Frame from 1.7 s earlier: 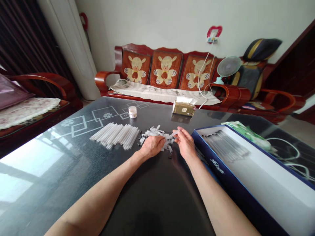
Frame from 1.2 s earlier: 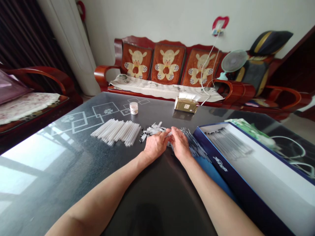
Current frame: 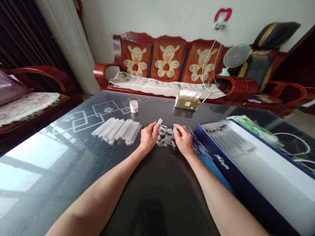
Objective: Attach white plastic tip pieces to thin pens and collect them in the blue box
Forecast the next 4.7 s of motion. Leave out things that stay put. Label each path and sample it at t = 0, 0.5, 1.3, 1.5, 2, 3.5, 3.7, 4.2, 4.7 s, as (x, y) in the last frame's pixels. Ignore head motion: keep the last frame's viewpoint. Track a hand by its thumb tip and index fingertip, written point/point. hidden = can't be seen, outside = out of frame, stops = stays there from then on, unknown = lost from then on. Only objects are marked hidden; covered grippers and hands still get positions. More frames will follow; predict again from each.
translucent white pen barrel: (156, 127) (157, 127) (152, 125) (128, 121) (115, 127) hidden hidden hidden hidden
translucent white pen barrel: hidden hidden hidden hidden hidden hidden hidden (215, 132) (176, 131)
left hand: (158, 125)/(160, 130) (158, 126)/(159, 130) (152, 124)/(153, 126) (131, 118)/(131, 122) (120, 122)/(120, 125) (157, 133)/(158, 131) (157, 133)/(158, 131) (158, 133)/(159, 132) (167, 141)/(167, 130)
right hand: (174, 130)/(173, 126) (173, 132)/(171, 130) (171, 133)/(169, 131) (171, 133)/(169, 132) (172, 132)/(169, 132) (214, 117)/(207, 116) (208, 133)/(209, 136) (216, 126)/(214, 124) (178, 128)/(181, 122)

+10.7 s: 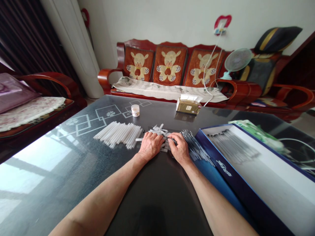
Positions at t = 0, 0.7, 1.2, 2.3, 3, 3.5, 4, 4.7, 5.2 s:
translucent white pen barrel: (151, 139) (150, 139) (147, 138) (144, 135) (174, 135) (168, 135) (160, 139) (160, 144) (163, 137)
small white plastic pen tip: hidden hidden (135, 138) (133, 136) (175, 128) (178, 133) (168, 138) (169, 136) (170, 132)
left hand: (164, 139)/(161, 140) (164, 140)/(162, 140) (164, 139)/(162, 137) (158, 138)/(163, 133) (171, 148)/(181, 145) (162, 138)/(165, 133) (165, 139)/(163, 137) (170, 138)/(168, 144) (166, 138)/(165, 137)
right hand: (170, 139)/(168, 137) (169, 139)/(166, 138) (175, 137)/(174, 138) (181, 140)/(176, 138) (184, 130)/(181, 129) (182, 127)/(183, 131) (170, 132)/(171, 134) (172, 133)/(171, 131) (175, 130)/(172, 130)

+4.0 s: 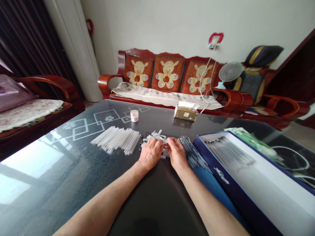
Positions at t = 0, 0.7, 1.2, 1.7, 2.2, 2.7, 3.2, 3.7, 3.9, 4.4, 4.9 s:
translucent white pen barrel: (158, 145) (159, 150) (162, 144) (160, 146) (154, 142) (154, 139) (148, 138) (110, 129) (106, 134) hidden hidden
small white plastic pen tip: (166, 144) (168, 142) (169, 138) (168, 141) (173, 137) hidden hidden hidden hidden hidden hidden
left hand: (164, 145)/(161, 143) (168, 144)/(166, 151) (164, 144)/(163, 144) (167, 145)/(165, 147) (161, 139)/(160, 142) (159, 139)/(159, 141) (155, 139)/(155, 139) (115, 127)/(115, 129) (115, 129)/(114, 131) (152, 138)/(151, 140) (157, 142)/(156, 142)
right hand: (168, 138)/(169, 140) (171, 139)/(169, 137) (173, 137)/(170, 136) (171, 137)/(170, 137) (172, 138)/(172, 134) (164, 146)/(162, 140) (165, 145)/(164, 142) stops

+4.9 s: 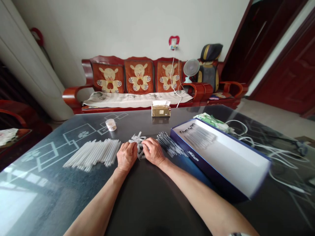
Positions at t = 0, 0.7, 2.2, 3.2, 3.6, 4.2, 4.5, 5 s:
left hand: (136, 145)/(136, 146) (136, 144)/(137, 145) (143, 147)/(144, 142) (143, 146)/(143, 145) stops

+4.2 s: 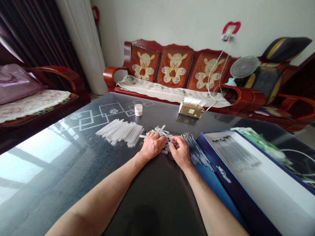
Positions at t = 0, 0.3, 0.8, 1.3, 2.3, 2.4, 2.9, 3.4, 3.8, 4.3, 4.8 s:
right hand: (171, 142)/(170, 139) (172, 141)/(169, 141) (172, 141)/(169, 140) (171, 141)/(170, 141) (172, 141)/(170, 140) (172, 141)/(170, 141) (172, 141)/(169, 140) (170, 142)/(170, 140) (171, 141)/(169, 142) (182, 139)/(183, 133) (171, 142)/(166, 139)

